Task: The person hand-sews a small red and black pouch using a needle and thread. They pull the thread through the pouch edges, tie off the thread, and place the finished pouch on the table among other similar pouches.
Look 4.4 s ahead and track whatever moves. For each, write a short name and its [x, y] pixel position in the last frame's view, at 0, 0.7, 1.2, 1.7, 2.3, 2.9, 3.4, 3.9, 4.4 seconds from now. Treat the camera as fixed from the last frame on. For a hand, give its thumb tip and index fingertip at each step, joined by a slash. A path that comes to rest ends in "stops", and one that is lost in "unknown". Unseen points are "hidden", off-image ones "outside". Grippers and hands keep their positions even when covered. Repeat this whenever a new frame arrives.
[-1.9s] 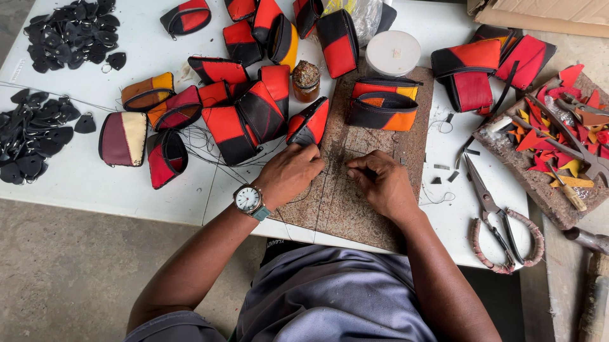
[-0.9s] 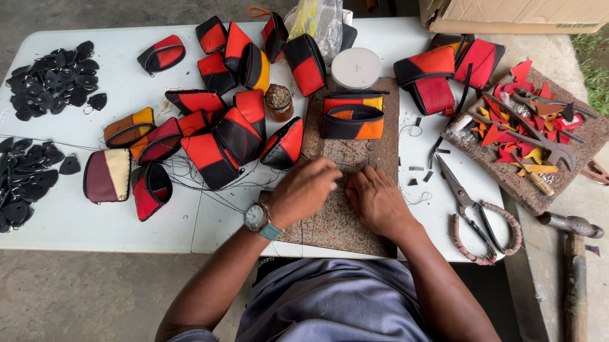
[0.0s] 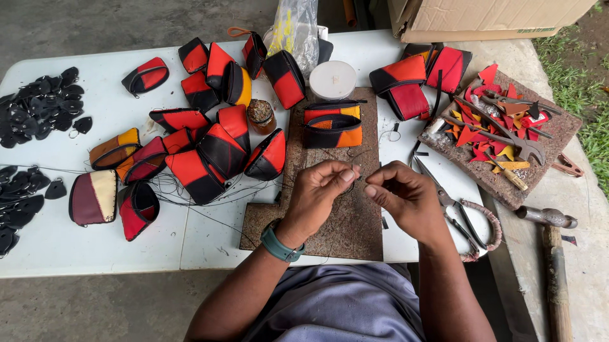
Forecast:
black sewing thread: [360, 183] [353, 190] [326, 196] [320, 192] [323, 190] [344, 201] [378, 198] [334, 190] [326, 203]
left hand: [351, 174]/[358, 171] [346, 185]/[348, 190] [330, 184]/[332, 189] [306, 184]/[311, 174] [294, 171]/[294, 165] [311, 193]/[309, 186] [366, 220]/[374, 225] [315, 186]/[321, 164] [322, 202]/[320, 174]
right hand: [367, 191]/[369, 184] [363, 183]/[363, 182] [328, 204]/[327, 175] [346, 195]/[341, 199] [370, 225]/[360, 229] [385, 180]/[376, 176] [398, 168]/[390, 164] [343, 214]/[350, 188] [331, 200]/[336, 201]

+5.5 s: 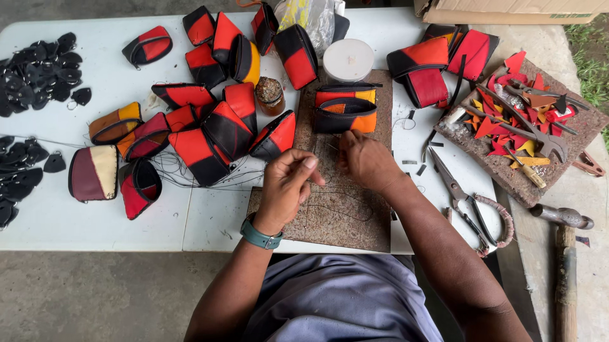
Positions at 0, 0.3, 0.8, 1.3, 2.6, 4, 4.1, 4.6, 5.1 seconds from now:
black sewing thread: [338, 204] [339, 203] [340, 203] [346, 201] [359, 204] stops
left hand: [311, 162]/[316, 162] [310, 159]/[313, 160] [312, 162]/[316, 162] [328, 167]/[333, 165] [362, 174]/[366, 173] [360, 178]/[365, 177] [360, 179]/[365, 178] [361, 176]/[365, 176] [366, 176]/[367, 176]
right hand: [342, 159]/[348, 147] [353, 147]/[345, 135] [337, 145]/[336, 132] [369, 175]/[366, 168] [377, 190]/[378, 183] [375, 194]/[374, 187] [375, 194]/[375, 188] [380, 190]/[376, 183] [381, 190]/[378, 182]

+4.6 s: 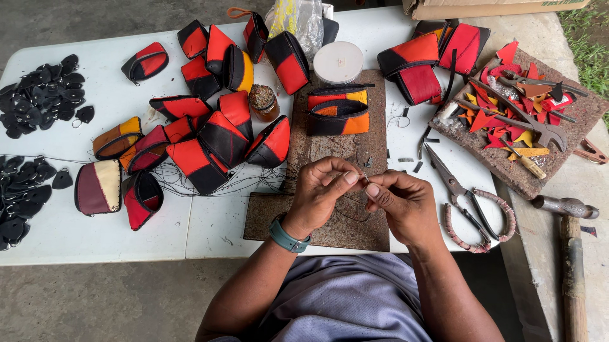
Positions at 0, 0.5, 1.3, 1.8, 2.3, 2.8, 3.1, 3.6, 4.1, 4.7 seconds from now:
right hand: [373, 189]/[369, 182] [374, 188]/[371, 180] [368, 190]/[369, 183] [366, 192]/[367, 185] [366, 190]/[366, 185] [366, 182]/[368, 177] [365, 179]/[369, 176] [366, 192]/[362, 184] [362, 194]/[363, 185] [361, 195]/[363, 186]

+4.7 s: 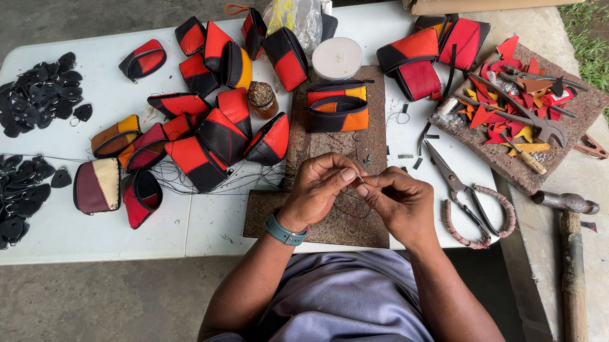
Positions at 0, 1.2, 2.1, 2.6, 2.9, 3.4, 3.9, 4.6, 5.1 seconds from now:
red and black pouch: [267, 140] [267, 140] [276, 129] [285, 138] [331, 162] [345, 153] [341, 167] [356, 173] [363, 177]
black sewing thread: [351, 201] [352, 204] [342, 192] [344, 189] [344, 196] [327, 194] [266, 183] [266, 181] [271, 178]
sewing needle: [361, 178] [361, 178] [379, 175] [385, 167] [379, 168] [369, 168] [359, 169] [377, 168] hidden
left hand: [349, 173]/[354, 173] [339, 162]/[344, 165] [287, 138]/[266, 115] [283, 146]/[279, 115] [320, 181]/[322, 160] [314, 140]/[330, 121] [339, 141]/[343, 140] [360, 149]/[360, 148] [367, 149]/[363, 148]
right hand: [361, 191]/[362, 183] [364, 181]/[367, 179] [396, 158]/[390, 139] [394, 161]/[383, 152] [376, 150]/[365, 172] [346, 185]/[356, 186] [361, 184]/[354, 172] [372, 179]/[366, 171] [377, 169]/[377, 162]

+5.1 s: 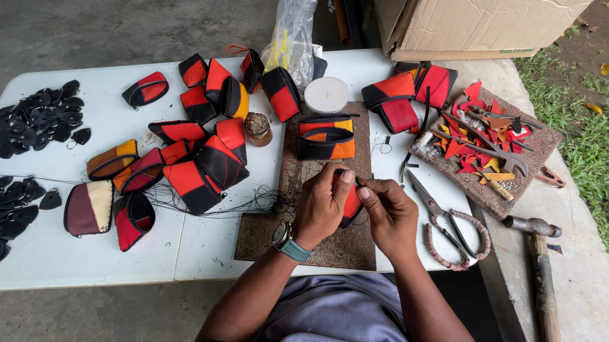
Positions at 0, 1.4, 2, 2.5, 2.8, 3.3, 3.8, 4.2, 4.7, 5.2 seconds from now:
red and black pouch: [349, 199] [337, 205] [317, 218] [320, 193] [338, 148] [343, 129] [368, 136] [346, 153] [314, 127] [306, 132]
black sewing thread: [265, 199] [376, 171] [363, 176] [340, 184] [338, 189] [352, 204] [334, 195] [351, 202] [341, 194] [336, 195]
sewing needle: hidden [387, 155] [447, 137] hidden hidden hidden hidden hidden hidden hidden
left hand: [352, 174]/[348, 173] [367, 181]/[362, 162] [342, 187]/[339, 186] [333, 155]/[330, 120] [313, 180]/[294, 149] [358, 174]/[359, 137] [331, 212]/[316, 146] [352, 172]/[357, 137] [321, 148]/[317, 110] [332, 156]/[326, 121]
right hand: [361, 191]/[361, 186] [411, 136]/[408, 135] [478, 116]/[473, 121] [336, 194]/[342, 172] [370, 148]/[371, 152] [362, 155]/[373, 155] [395, 137]/[394, 122] [364, 164]/[370, 140] [405, 160]/[414, 146] [343, 175]/[344, 169]

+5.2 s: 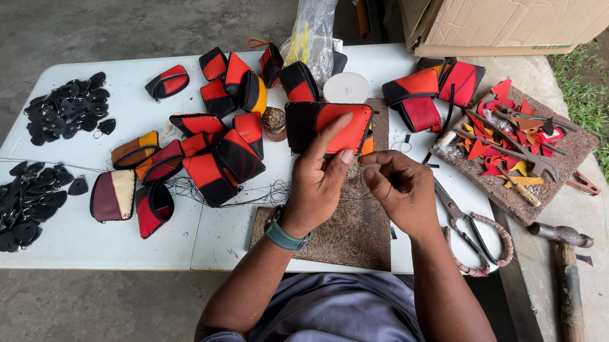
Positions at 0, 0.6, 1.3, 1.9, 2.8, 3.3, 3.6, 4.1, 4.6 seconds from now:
red and black pouch: [328, 128] [294, 118] [303, 114] [321, 117] [285, 99] [297, 85] [326, 95] [317, 114] [323, 123]
black sewing thread: [354, 193] [347, 194] [344, 195] [332, 198] [335, 195] [339, 196] stops
left hand: [353, 153]/[348, 117] [312, 140]/[310, 112] [318, 136]/[318, 108] [337, 145]/[337, 115] [300, 124]/[295, 96] [298, 126]/[291, 112] [329, 137]/[324, 126] [324, 140]/[325, 120] [328, 151]/[328, 132]
right hand: [362, 172]/[364, 167] [516, 154]/[523, 136] [489, 132]/[492, 141] [345, 157]/[348, 155] [511, 166]/[514, 170] [460, 191]/[450, 166] [365, 150]/[351, 155] [375, 158]/[374, 160] [360, 167]/[357, 159]

